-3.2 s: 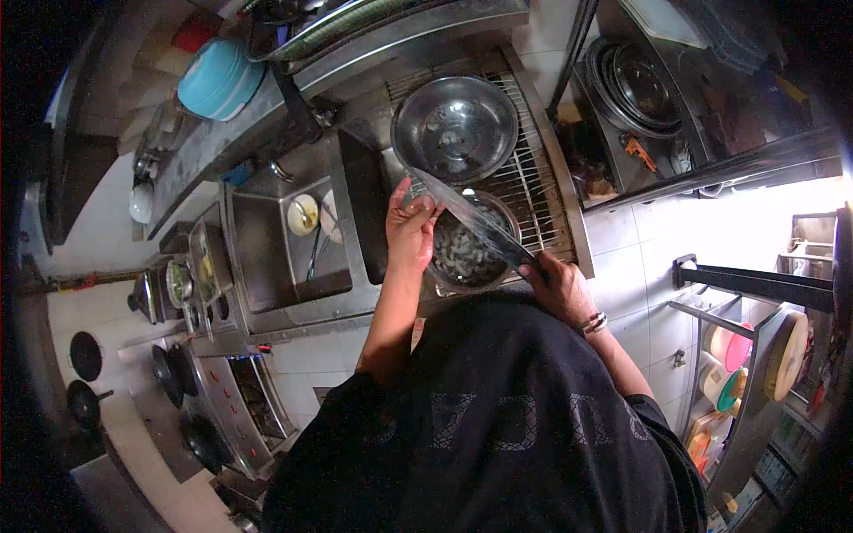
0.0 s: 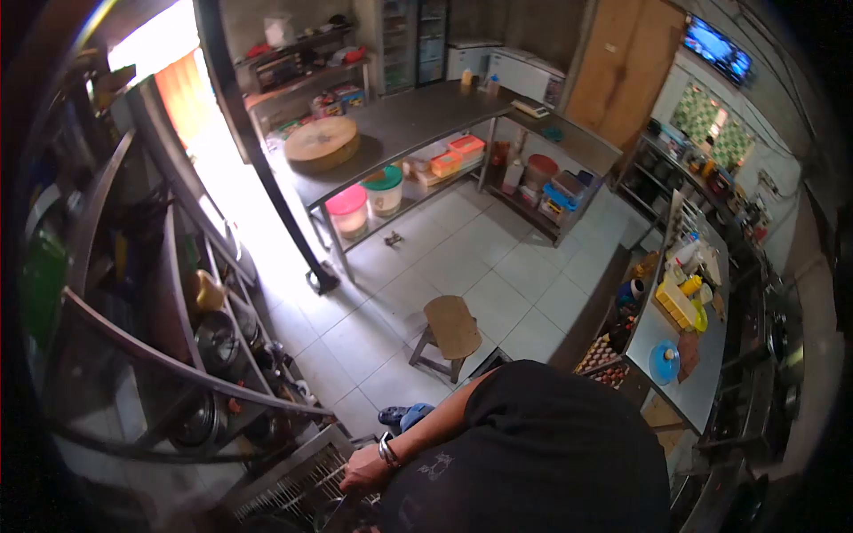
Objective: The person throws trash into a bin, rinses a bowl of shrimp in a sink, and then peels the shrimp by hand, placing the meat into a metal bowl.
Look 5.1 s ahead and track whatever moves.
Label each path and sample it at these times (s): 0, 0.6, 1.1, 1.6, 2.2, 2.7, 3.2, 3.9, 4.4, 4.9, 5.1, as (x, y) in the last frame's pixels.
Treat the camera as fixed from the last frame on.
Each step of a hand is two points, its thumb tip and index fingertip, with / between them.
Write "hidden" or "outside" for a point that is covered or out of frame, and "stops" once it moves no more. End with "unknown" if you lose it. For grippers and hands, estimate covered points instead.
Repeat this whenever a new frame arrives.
large kitchen knife: hidden outside outside (323, 528) outside (290, 515) (297, 518) (326, 510) (333, 516) (327, 529) outside

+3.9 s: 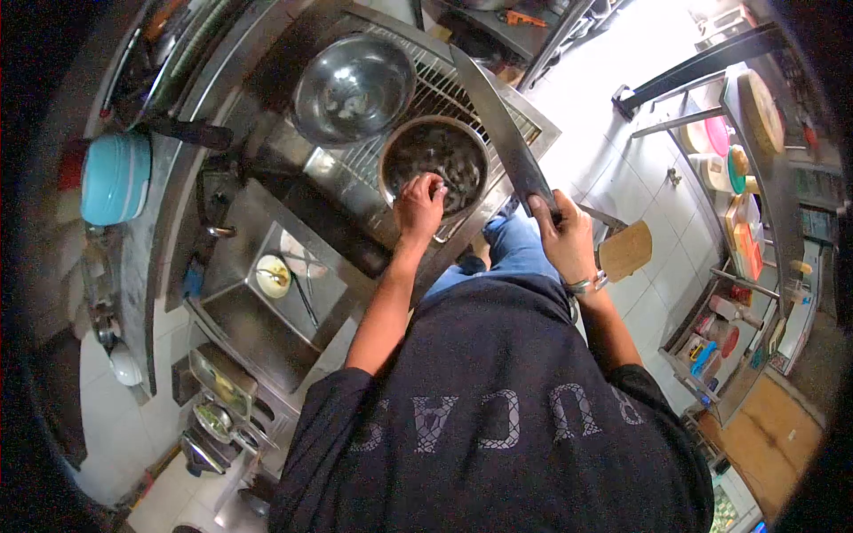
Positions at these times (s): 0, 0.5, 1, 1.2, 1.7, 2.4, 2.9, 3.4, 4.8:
large kitchen knife: (507, 137) (505, 147) (487, 140) (482, 149) (437, 146) (466, 163) (474, 186) (455, 204) (480, 105)
small raw shrimp: hidden hidden hidden hidden (431, 190) (407, 187) (405, 184) (392, 174) hidden
left hand: (445, 185)/(439, 180) (445, 186)/(441, 180) (439, 184)/(436, 177) (435, 186)/(435, 178) (433, 191)/(433, 185) (413, 176)/(412, 170) (414, 173)/(412, 169) (397, 169)/(389, 150) (411, 174)/(407, 168)
right hand: (535, 198)/(550, 204) (533, 211)/(548, 217) (519, 208)/(537, 211) (507, 199)/(529, 203) (488, 201)/(517, 207) (514, 221)/(538, 229) (511, 226)/(533, 230) (504, 245)/(522, 246) (533, 148)/(543, 155)

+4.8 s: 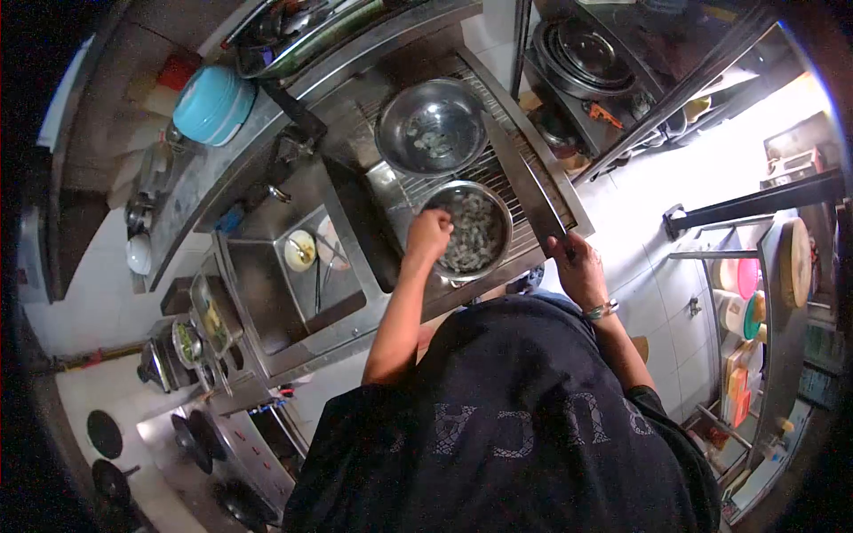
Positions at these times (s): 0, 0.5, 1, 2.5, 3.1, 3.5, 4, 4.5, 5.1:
large kitchen knife: (526, 185) (507, 204) (496, 196) (488, 225) (527, 176) (520, 188) (493, 220) (492, 223) (504, 204)
small raw shrimp: hidden hidden hidden (434, 207) (442, 176) hidden hidden hidden hidden
small raw shrimp: hidden hidden hidden hidden hidden hidden (449, 207) (429, 197) (457, 198)
left hand: (452, 219)/(450, 213) (447, 237)/(445, 221) (473, 239)/(481, 230) (448, 211)/(428, 189) (450, 178)/(439, 166) (460, 229)/(453, 219) (448, 204)/(446, 189) (441, 204)/(421, 180) (466, 204)/(446, 174)
right hand: (554, 237)/(563, 246) (548, 238)/(561, 243) (533, 239)/(543, 249) (538, 259)/(547, 262) (558, 226)/(570, 236) (554, 236)/(565, 245) (537, 251)/(549, 257) (538, 253)/(551, 259) (541, 245)/(552, 252)

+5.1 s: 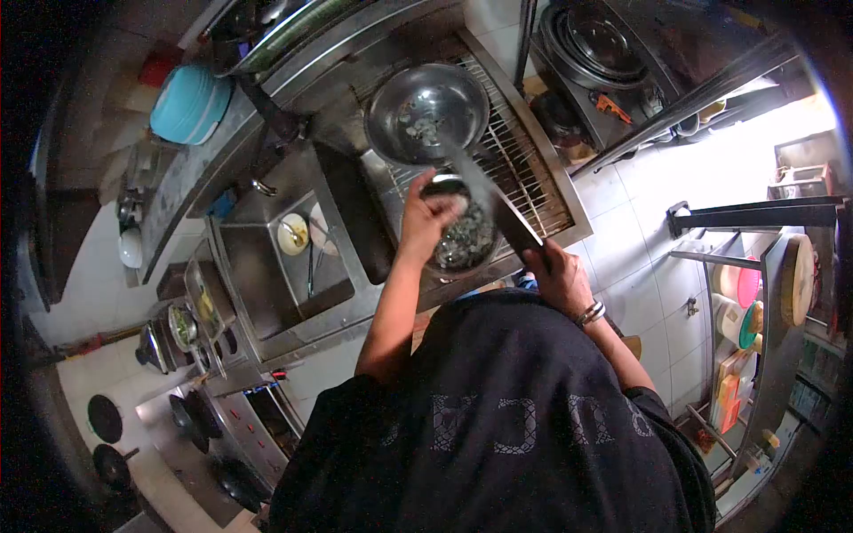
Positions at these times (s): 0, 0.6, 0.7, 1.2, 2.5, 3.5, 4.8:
large kitchen knife: (496, 204) (522, 192) (522, 202) (491, 218) (475, 225) (516, 193) (481, 218)
small raw shrimp: hidden hidden hidden (446, 211) (410, 199) hidden hidden
left hand: (456, 202)/(436, 168) (463, 207)/(456, 201) (459, 213)/(452, 200) (445, 208)/(447, 200) (431, 209)/(411, 184) (468, 223)/(459, 208) (414, 199)/(418, 191)
right hand: (532, 251)/(544, 258) (551, 253)/(562, 260) (547, 256)/(555, 261) (532, 262)/(542, 265) (523, 264)/(537, 269) (544, 253)/(557, 262) (527, 266)/(540, 271)

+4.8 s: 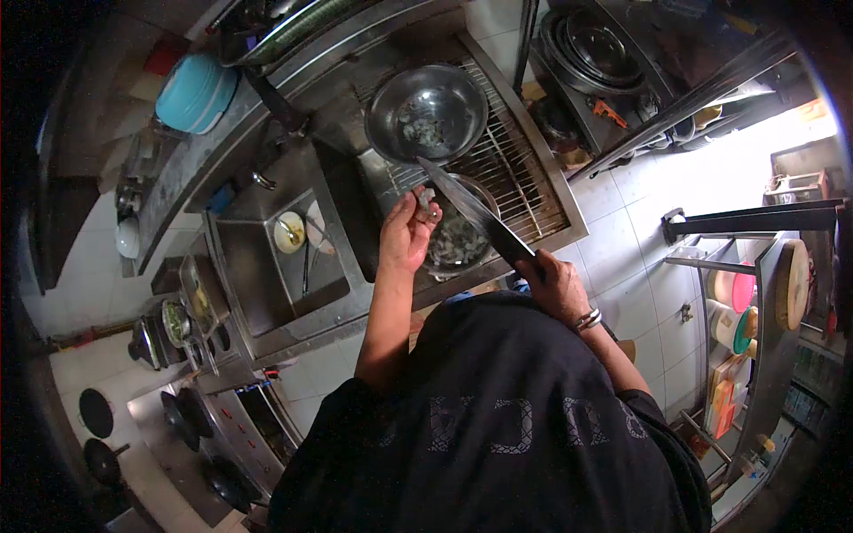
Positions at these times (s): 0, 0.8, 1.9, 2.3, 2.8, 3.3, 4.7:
large kitchen knife: (480, 215) (468, 227) (509, 202) (526, 212) (559, 203) (564, 196) (464, 207)
small raw shrimp: (425, 199) (400, 189) (407, 147) hidden hidden hidden hidden
left hand: (415, 195)/(419, 187) (412, 196)/(397, 172) (428, 153)/(408, 134) (456, 204)/(453, 194) (432, 218)/(435, 209) (471, 218)/(472, 205) (468, 231)/(465, 221)
right hand: (525, 262)/(537, 267) (517, 266)/(532, 270) (537, 256)/(551, 266) (555, 267)/(559, 268) (579, 264)/(577, 265) (589, 245)/(586, 242) (520, 257)/(528, 256)

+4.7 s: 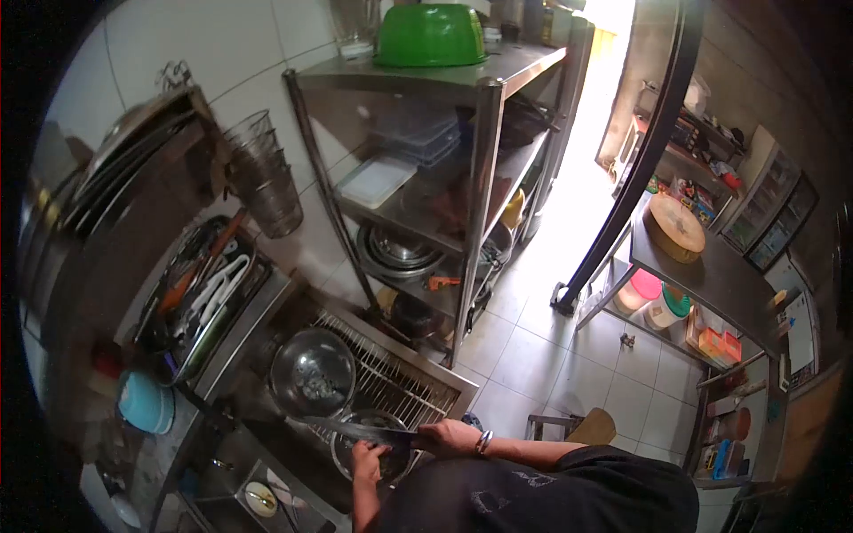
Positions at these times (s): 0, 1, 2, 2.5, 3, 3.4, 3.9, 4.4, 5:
large kitchen knife: (363, 432) (390, 428) (379, 410) (394, 396) (381, 420) (380, 424) (377, 429) (377, 426) (392, 401)
small raw shrimp: (372, 446) (373, 436) (338, 418) hidden hidden hidden hidden hidden hidden
small raw shrimp: hidden hidden hidden hidden (365, 441) (343, 437) (337, 427) (346, 429) hidden
left hand: (387, 442)/(381, 436) (375, 435)/(373, 428) (350, 418)/(333, 407) (361, 440)/(360, 438) (368, 436)/(363, 431) (342, 431)/(340, 426) (335, 427)/(328, 416) (361, 429)/(337, 414) (378, 451)/(369, 441)
right hand: (418, 442)/(427, 437) (423, 434)/(437, 433) (424, 432)/(438, 430) (432, 425)/(446, 424) (425, 438)/(441, 436) (424, 441)/(439, 440) (422, 444)/(438, 441) (421, 443)/(435, 441) (431, 430)/(447, 430)

